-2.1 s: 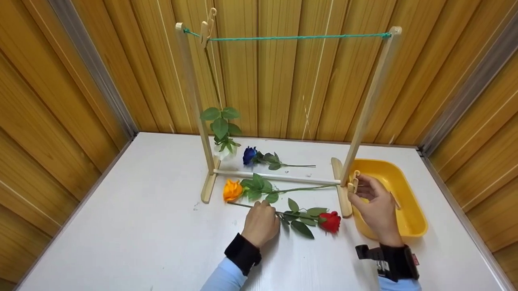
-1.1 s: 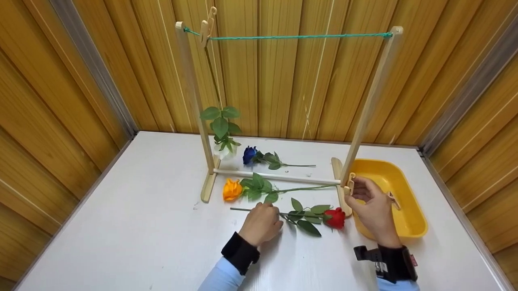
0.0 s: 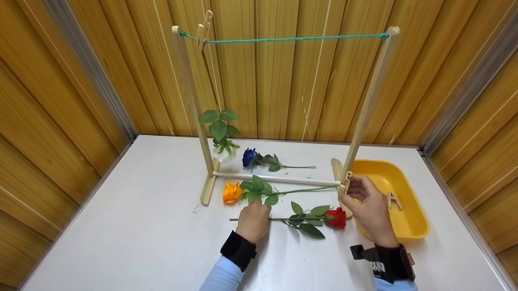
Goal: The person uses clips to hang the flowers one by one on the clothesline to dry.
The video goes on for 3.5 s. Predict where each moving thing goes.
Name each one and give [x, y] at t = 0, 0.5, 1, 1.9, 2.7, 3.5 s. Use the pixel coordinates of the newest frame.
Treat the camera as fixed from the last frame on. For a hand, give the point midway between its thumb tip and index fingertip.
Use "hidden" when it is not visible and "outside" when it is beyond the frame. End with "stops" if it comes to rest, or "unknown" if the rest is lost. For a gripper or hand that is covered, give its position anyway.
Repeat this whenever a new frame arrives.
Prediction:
red rose: [296, 219] [296, 217] [292, 213] [286, 206] [286, 205] [279, 191]
beige clothes clip: [346, 184] [343, 184] [344, 184] [344, 184] [343, 183] [342, 170]
left hand: [268, 219] [267, 216] [268, 199] [257, 184] [256, 180] [268, 159]
right hand: [346, 189] [345, 190] [345, 190] [344, 190] [344, 188] [343, 177]

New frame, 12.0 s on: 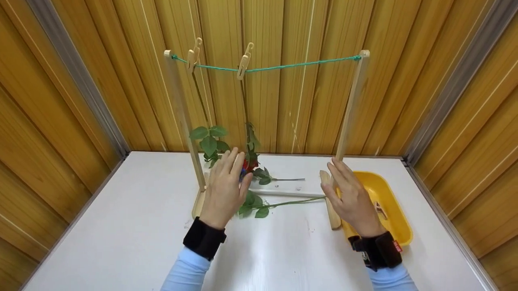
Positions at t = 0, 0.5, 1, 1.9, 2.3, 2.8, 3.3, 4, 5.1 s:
left hand: [251, 166] [261, 190] [267, 201] [276, 207] [292, 211] [318, 213] [337, 217] [342, 219] [331, 211]
right hand: [330, 176] [337, 192] [340, 202] [349, 201] [356, 201] [368, 193] [365, 188] [350, 198] [353, 199]

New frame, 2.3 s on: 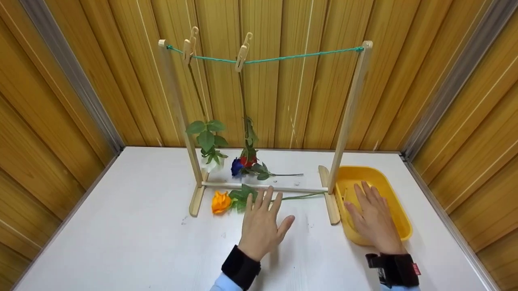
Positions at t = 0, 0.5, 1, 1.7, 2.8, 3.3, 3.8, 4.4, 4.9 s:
beige clothes clip: [346, 195] [346, 195] [346, 195] [346, 195] [351, 192] [339, 179] [326, 194] [330, 195] [333, 194]
left hand: [291, 207] [318, 208] [337, 212] [342, 214] [330, 206] [314, 199] [293, 208] [282, 214] [276, 213]
right hand: [356, 196] [368, 188] [364, 183] [349, 193] [352, 194] [342, 185] [328, 197] [331, 202] [334, 201]

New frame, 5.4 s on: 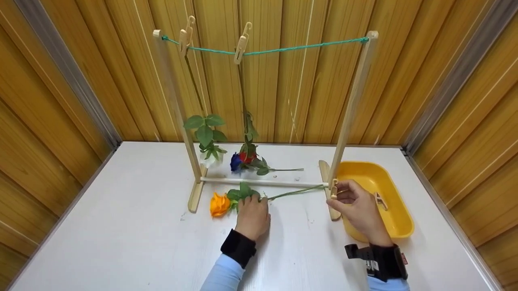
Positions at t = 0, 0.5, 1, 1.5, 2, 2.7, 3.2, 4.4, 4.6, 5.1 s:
orange rose: [263, 200] [259, 211] [258, 213] [261, 212] [267, 199] [275, 188] [268, 187] [285, 205] stops
beige clothes clip: [334, 190] [336, 189] [337, 189] [339, 188] [352, 183] [350, 183] [349, 183] stops
left hand: [270, 210] [266, 212] [267, 213] [265, 212] [273, 201] [283, 193] [283, 192] [287, 207] [285, 210] [270, 204]
right hand: [334, 198] [336, 197] [337, 197] [339, 196] [352, 190] [350, 190] [349, 190] stops

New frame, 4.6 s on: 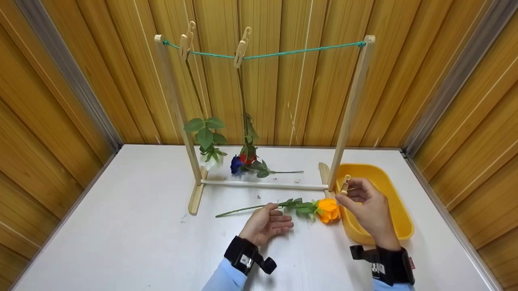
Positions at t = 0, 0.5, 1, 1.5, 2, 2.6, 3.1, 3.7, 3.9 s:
orange rose: [283, 205] [283, 206] [283, 205] [282, 205] [274, 191] [272, 191] [270, 188] [271, 170] [273, 161]
beige clothes clip: [345, 186] [345, 186] [343, 186] [342, 186] [342, 186] [342, 186] [342, 186] [345, 171] [344, 162]
left hand: [284, 212] [270, 206] [257, 202] [255, 203] [253, 188] [253, 185] [253, 189] [264, 166] [270, 155]
right hand: [345, 193] [344, 193] [343, 193] [341, 193] [342, 193] [341, 193] [342, 193] [346, 178] [344, 169]

